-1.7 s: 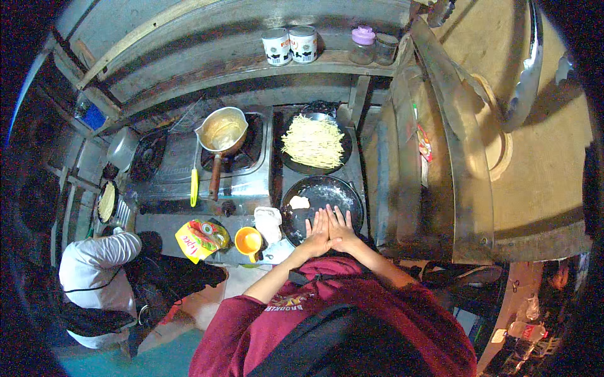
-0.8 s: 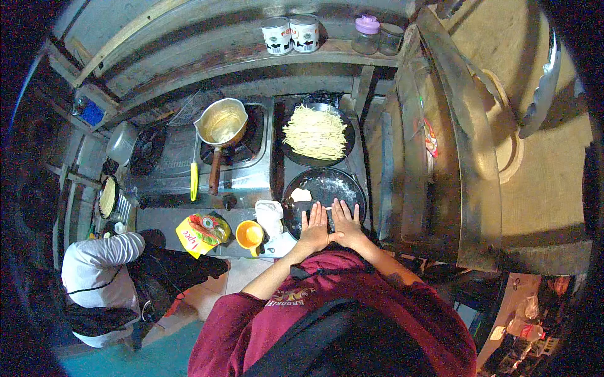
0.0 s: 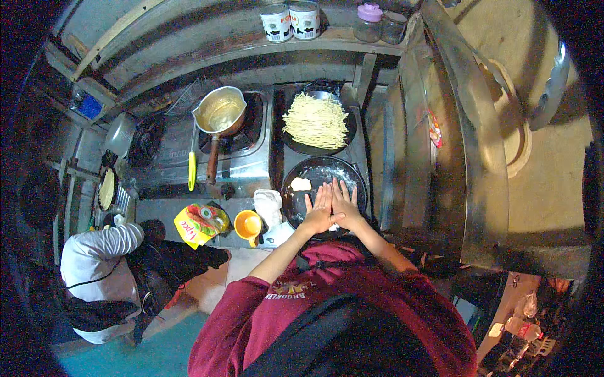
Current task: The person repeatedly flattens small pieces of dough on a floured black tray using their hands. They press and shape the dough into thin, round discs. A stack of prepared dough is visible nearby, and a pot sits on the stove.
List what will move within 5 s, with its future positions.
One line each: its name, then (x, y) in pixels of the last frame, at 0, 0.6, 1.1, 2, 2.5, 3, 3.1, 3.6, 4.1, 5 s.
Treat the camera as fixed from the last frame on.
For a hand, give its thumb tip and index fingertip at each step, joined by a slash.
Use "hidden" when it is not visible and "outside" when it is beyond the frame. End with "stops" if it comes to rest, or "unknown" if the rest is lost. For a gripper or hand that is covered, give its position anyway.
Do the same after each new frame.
left hand: (346, 218)/(329, 187) (344, 224)/(329, 195) (324, 197)/(322, 192) (339, 215)/(325, 188) (339, 218)/(321, 189) (335, 226)/(317, 195) (334, 223)/(316, 193) (336, 217)/(322, 193) (334, 228)/(318, 197) (333, 224)/(315, 198)
right hand: (331, 210)/(332, 186) (333, 223)/(339, 192) (342, 196)/(344, 191) (326, 217)/(331, 187) (330, 220)/(339, 187) (330, 225)/(347, 191) (330, 221)/(347, 187) (323, 217)/(324, 192) (325, 229)/(324, 197) (322, 229)/(321, 196)

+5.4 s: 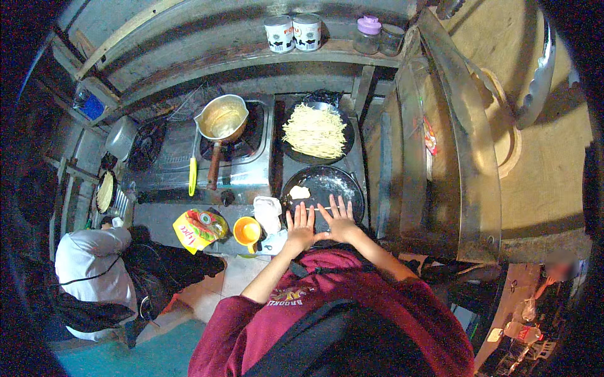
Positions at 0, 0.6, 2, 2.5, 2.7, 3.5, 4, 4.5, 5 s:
thin dough strand: (319, 208) (317, 208) (319, 208) (320, 215) (322, 217) (318, 146) hidden hidden hidden
left hand: (328, 235)/(310, 206) (326, 231)/(307, 206) (324, 233)/(299, 206) (312, 240)/(298, 217) (299, 233)/(298, 220) (296, 143)/(296, 138) (301, 196)/(302, 190) (306, 196)/(304, 192) (302, 186)/(298, 181)
right hand: (322, 237)/(319, 206) (323, 234)/(326, 199) (322, 230)/(335, 195) (330, 240)/(344, 208) (342, 227)/(345, 215) (337, 145)/(339, 141) (309, 191)/(309, 185) (315, 200)/(317, 199) (326, 210)/(327, 210)

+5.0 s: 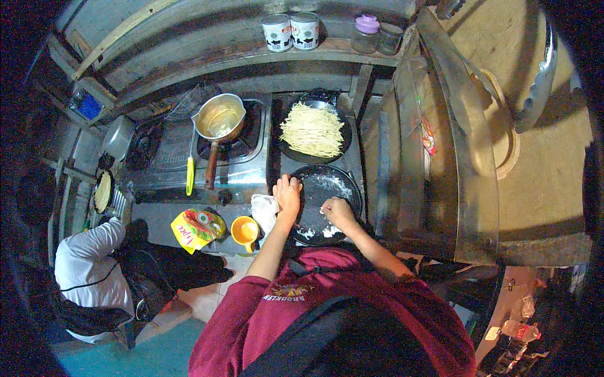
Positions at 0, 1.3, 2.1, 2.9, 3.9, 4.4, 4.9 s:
left hand: (299, 185)/(295, 180) (336, 234)/(322, 205) (326, 213)/(321, 197) (339, 224)/(323, 197) (333, 223)/(315, 194) (332, 222)/(315, 193) (330, 225)/(309, 198)
right hand: (324, 209)/(325, 209) (324, 224)/(324, 200) (328, 215)/(333, 195) (322, 219)/(323, 197) (320, 220)/(325, 194) (319, 224)/(322, 192) (324, 227)/(332, 194)

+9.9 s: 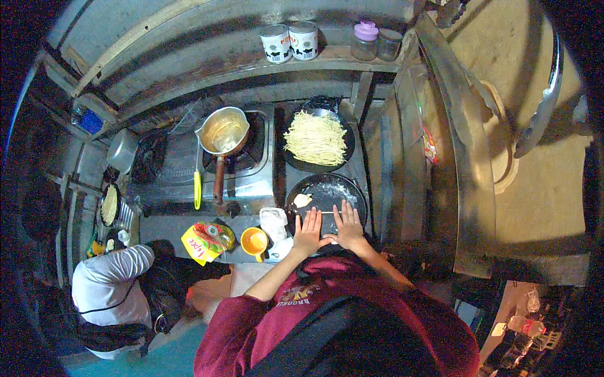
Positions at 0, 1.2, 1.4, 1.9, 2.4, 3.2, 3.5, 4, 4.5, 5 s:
thin dough strand: (327, 212) (325, 210) (327, 215) (326, 214) (326, 213) (329, 218) (328, 216) (327, 213) (328, 225) (326, 215)
left hand: (333, 240)/(319, 211) (337, 233)/(318, 204) (335, 242)/(318, 212) (339, 238)/(323, 207) (335, 236)/(321, 207) (326, 246)/(312, 217) (323, 241)/(311, 215) (316, 238)/(306, 213) (307, 228)/(307, 220) (329, 219)/(328, 207)
right hand: (326, 235)/(337, 204) (329, 232)/(328, 202) (331, 241)/(330, 210) (328, 232)/(330, 206) (329, 234)/(328, 204) (333, 241)/(346, 211) (334, 239)/(348, 209) (333, 231)/(351, 202) (347, 227)/(349, 225) (329, 212)/(328, 209)

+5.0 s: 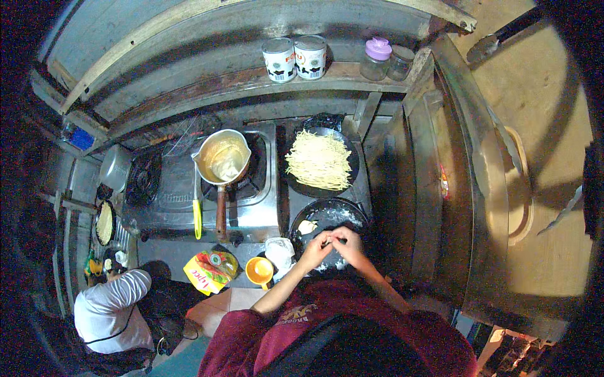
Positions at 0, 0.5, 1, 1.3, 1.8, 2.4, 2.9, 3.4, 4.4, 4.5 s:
thin dough strand: (331, 239) (326, 180) hidden hidden hidden hidden hidden hidden hidden hidden
left hand: (334, 244)/(333, 232) (313, 179)/(313, 180) (312, 203)/(311, 201) (311, 225)/(310, 221) (312, 223)/(310, 222) (315, 230)/(310, 228) (336, 247)/(335, 245) (333, 246)/(332, 242) (353, 273)/(335, 244) (352, 270)/(334, 241)
right hand: (334, 237)/(333, 233) (340, 175)/(339, 173) (326, 204)/(326, 199) (314, 224)/(314, 218) (328, 243)/(328, 242) (337, 247)/(337, 244) (340, 243)/(338, 242) (340, 246)/(338, 243) (337, 261)/(337, 240) (337, 259)/(337, 238)

